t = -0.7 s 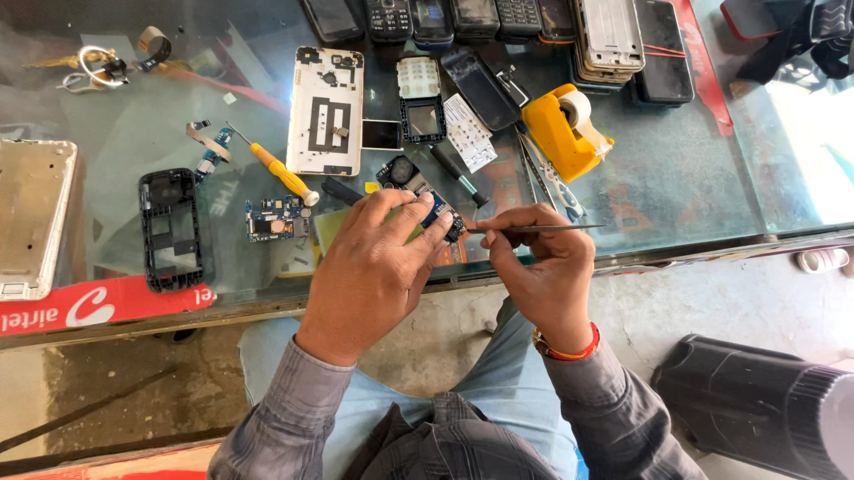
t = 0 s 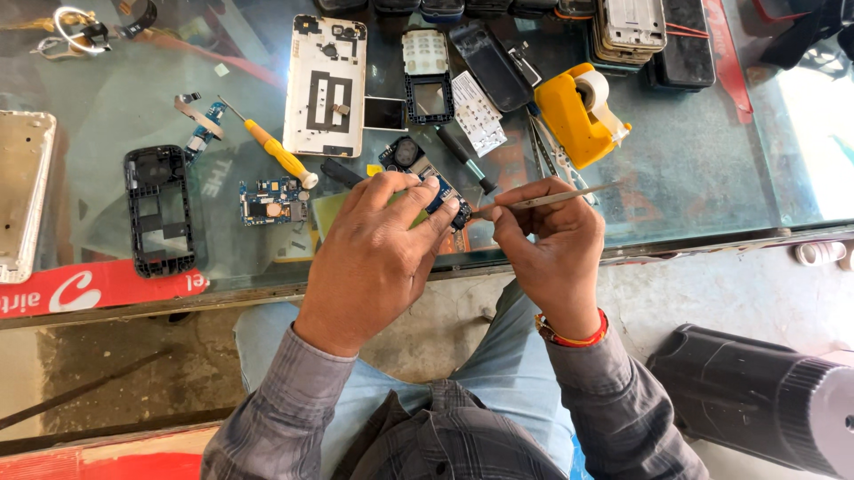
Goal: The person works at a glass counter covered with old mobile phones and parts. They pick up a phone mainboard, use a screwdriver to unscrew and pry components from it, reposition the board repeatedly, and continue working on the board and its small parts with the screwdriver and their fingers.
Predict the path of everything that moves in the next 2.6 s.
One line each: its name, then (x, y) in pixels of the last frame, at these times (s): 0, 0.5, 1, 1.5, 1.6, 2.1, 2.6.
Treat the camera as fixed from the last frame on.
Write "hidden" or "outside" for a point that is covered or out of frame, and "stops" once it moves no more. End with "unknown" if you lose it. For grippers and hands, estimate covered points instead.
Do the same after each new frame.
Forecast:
thin flat metal pry tool: (546, 200) (546, 192) (543, 188) stops

